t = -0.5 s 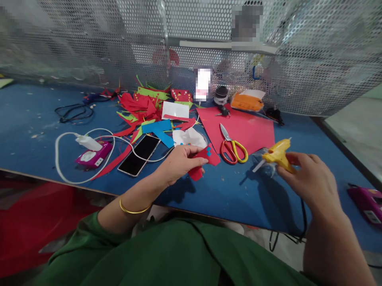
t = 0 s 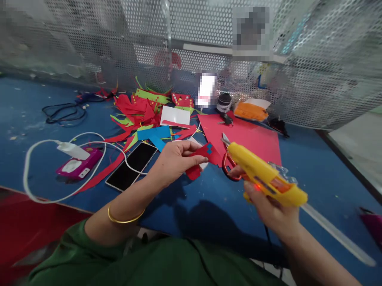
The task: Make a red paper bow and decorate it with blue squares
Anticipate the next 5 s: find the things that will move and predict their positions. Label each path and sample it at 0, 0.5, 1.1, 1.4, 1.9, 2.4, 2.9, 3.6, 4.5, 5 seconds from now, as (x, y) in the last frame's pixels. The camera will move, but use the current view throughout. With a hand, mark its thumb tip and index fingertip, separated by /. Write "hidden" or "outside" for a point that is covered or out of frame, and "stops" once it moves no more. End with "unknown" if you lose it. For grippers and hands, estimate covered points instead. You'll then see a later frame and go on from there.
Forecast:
yellow hot glue gun: (263, 175) (246, 194) (245, 191) (245, 191) (246, 192) (246, 191) (246, 192) (246, 193) (313, 163) (284, 169)
red paper bow with blue squares: (204, 157) (202, 158) (203, 159) (203, 159) (203, 159) (202, 159) (203, 158) (202, 158) (203, 158) (195, 150)
left hand: (211, 158)/(206, 155) (203, 155)/(208, 156) (204, 155)/(208, 157) (204, 155)/(208, 156) (203, 155)/(208, 156) (204, 156)/(208, 155) (205, 155)/(208, 156) (204, 155)/(208, 155) (207, 155)/(208, 155) (198, 144)/(200, 145)
right hand: (243, 183)/(237, 174) (230, 205)/(227, 188) (228, 198)/(231, 193) (228, 197)/(232, 195) (229, 199)/(235, 198) (229, 198)/(236, 197) (228, 198)/(236, 197) (228, 198)/(237, 198) (301, 168)/(276, 169) (282, 174)/(290, 178)

